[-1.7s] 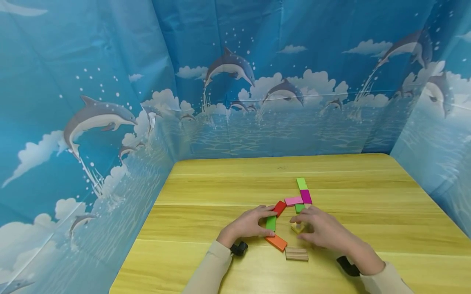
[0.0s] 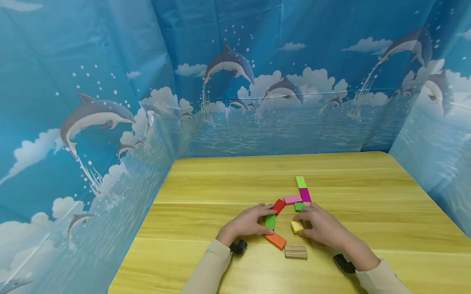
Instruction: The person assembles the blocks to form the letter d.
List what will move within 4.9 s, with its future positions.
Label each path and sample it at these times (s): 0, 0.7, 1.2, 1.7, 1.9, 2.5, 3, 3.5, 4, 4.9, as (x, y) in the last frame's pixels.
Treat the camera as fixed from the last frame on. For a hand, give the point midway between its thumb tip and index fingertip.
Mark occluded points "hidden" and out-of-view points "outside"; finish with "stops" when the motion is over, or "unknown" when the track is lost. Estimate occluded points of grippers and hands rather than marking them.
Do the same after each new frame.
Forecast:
small yellow block: (297, 226) (301, 231) (305, 238) (309, 247) (311, 248) (313, 253) stops
right hand: (303, 228) (306, 232) (310, 240) (314, 249) (316, 250) (319, 255) (315, 255) (313, 257) (314, 246) (306, 213)

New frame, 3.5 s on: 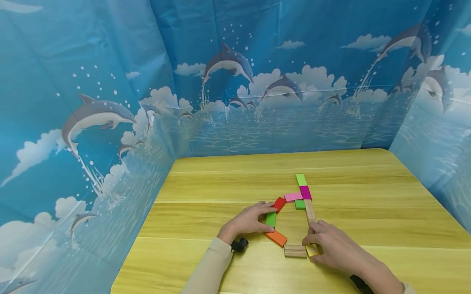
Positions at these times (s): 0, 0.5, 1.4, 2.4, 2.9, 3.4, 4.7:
right hand: (313, 254) (314, 243) (306, 211) (305, 207) (304, 209) stops

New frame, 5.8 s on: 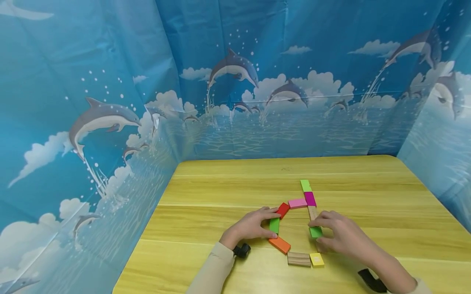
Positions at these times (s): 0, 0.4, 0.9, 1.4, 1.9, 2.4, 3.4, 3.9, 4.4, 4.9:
small green block: (316, 232) (321, 239) (328, 253) (330, 258) (329, 259) stops
right hand: (319, 234) (324, 242) (330, 254) (329, 259) (328, 260) (327, 266) (311, 266) (320, 261) (326, 263) (326, 261)

